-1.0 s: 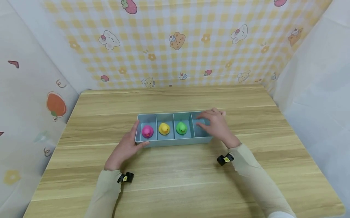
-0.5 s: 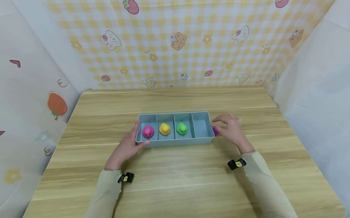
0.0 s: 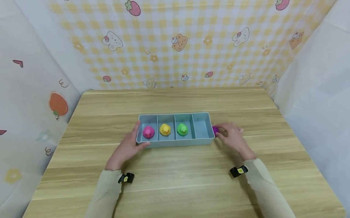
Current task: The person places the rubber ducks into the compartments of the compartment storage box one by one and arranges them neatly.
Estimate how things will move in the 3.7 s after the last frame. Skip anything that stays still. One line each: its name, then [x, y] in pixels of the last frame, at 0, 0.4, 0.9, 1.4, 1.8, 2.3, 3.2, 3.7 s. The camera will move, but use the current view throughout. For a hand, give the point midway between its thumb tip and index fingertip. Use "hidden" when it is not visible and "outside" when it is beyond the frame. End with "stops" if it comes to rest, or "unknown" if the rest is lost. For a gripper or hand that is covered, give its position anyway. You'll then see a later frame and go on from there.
purple rubber duck: [215, 131] [216, 132] [216, 131] [217, 128] [217, 122] [209, 122] [201, 127] [200, 129]
right hand: [214, 130] [212, 133] [212, 132] [216, 129] [216, 123] [208, 122] [199, 128] [198, 131]

